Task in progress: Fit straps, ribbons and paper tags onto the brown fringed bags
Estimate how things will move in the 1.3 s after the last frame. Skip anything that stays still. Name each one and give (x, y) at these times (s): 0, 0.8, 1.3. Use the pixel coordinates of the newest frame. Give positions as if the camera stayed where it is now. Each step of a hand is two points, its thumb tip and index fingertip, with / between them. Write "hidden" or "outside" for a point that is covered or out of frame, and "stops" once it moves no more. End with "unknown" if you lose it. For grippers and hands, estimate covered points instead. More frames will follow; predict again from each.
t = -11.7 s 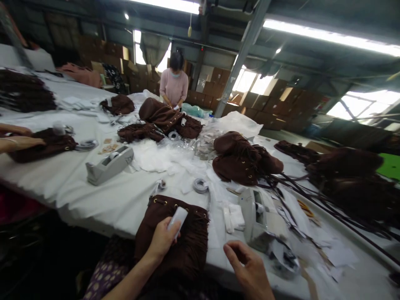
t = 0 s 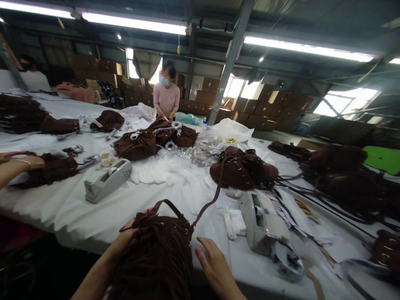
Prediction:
brown fringed bag with loose strap: (157, 257) (160, 249) (180, 234)
right hand: (199, 249)/(196, 237) (202, 207)/(196, 211) (233, 184)/(228, 189)

